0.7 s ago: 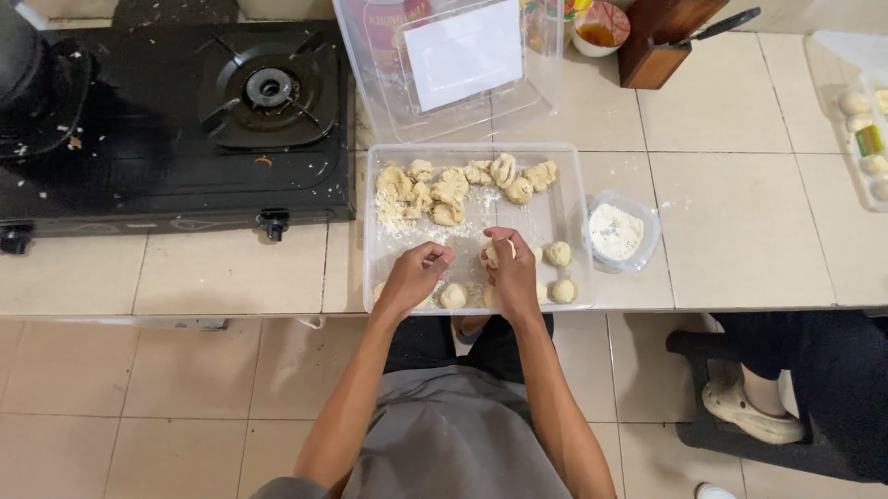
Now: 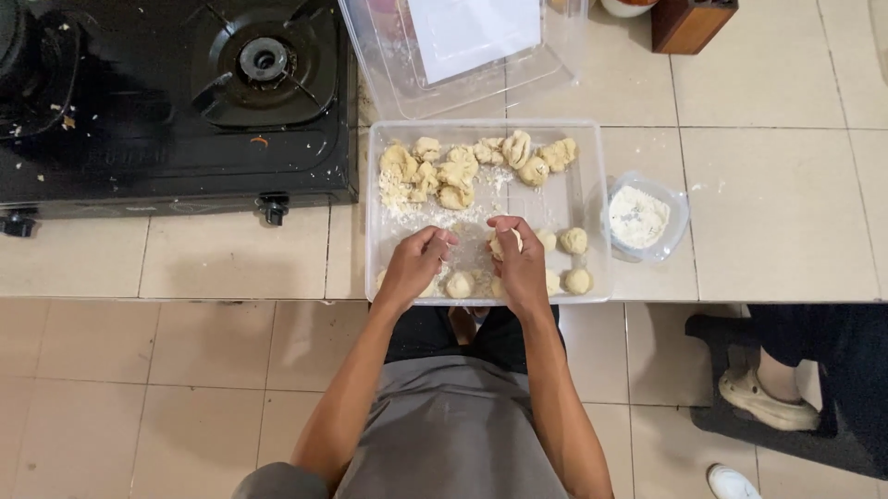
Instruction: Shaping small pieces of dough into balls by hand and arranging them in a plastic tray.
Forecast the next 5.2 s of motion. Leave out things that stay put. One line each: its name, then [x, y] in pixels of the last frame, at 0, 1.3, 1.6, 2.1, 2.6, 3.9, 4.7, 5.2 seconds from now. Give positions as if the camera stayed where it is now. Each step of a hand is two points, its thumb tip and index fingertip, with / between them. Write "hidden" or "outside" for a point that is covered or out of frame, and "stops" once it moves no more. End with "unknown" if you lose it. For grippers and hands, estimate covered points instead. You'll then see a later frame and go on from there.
small pale dough piece: [504, 244] [493, 247] [494, 245] [488, 242] [488, 236] [475, 246] [445, 252] [472, 239]
left hand: [443, 236]/[456, 245] [427, 289]/[428, 283] [422, 276]/[420, 280] [414, 277]/[422, 274] [416, 279]/[423, 271] [462, 252]/[464, 238] [431, 222]/[446, 237] [464, 268]/[463, 218]
right hand: [501, 222]/[487, 221] [489, 226]/[476, 232] [490, 225]/[477, 230] [483, 219]/[471, 224] [480, 234]/[477, 220] [503, 211]/[497, 258] [445, 274]/[454, 255] [484, 246]/[476, 259]

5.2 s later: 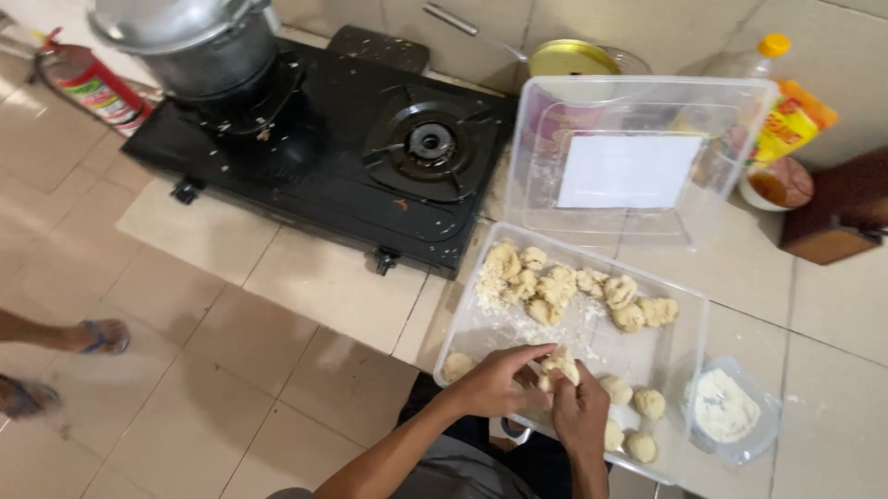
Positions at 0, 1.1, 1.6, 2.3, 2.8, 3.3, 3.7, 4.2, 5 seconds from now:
small pale dough piece: [559, 367] [550, 358] [547, 355] [552, 350] [542, 358] [535, 364] [546, 365] [534, 360] [546, 363]
left hand: [551, 399]/[558, 343] [544, 359]/[552, 343] [540, 342]/[526, 354] [546, 354]/[521, 368] [553, 376]/[562, 338] [534, 352]/[536, 370] [555, 369]/[548, 331] [527, 339]/[524, 355] [540, 353]/[527, 367]
right hand: [566, 376]/[554, 385] [551, 364]/[548, 385] [540, 362]/[550, 389] [547, 361]/[548, 391] [545, 367]/[545, 399] [531, 369]/[537, 382] [553, 364]/[551, 392] [523, 377]/[536, 392] [543, 381]/[545, 403]

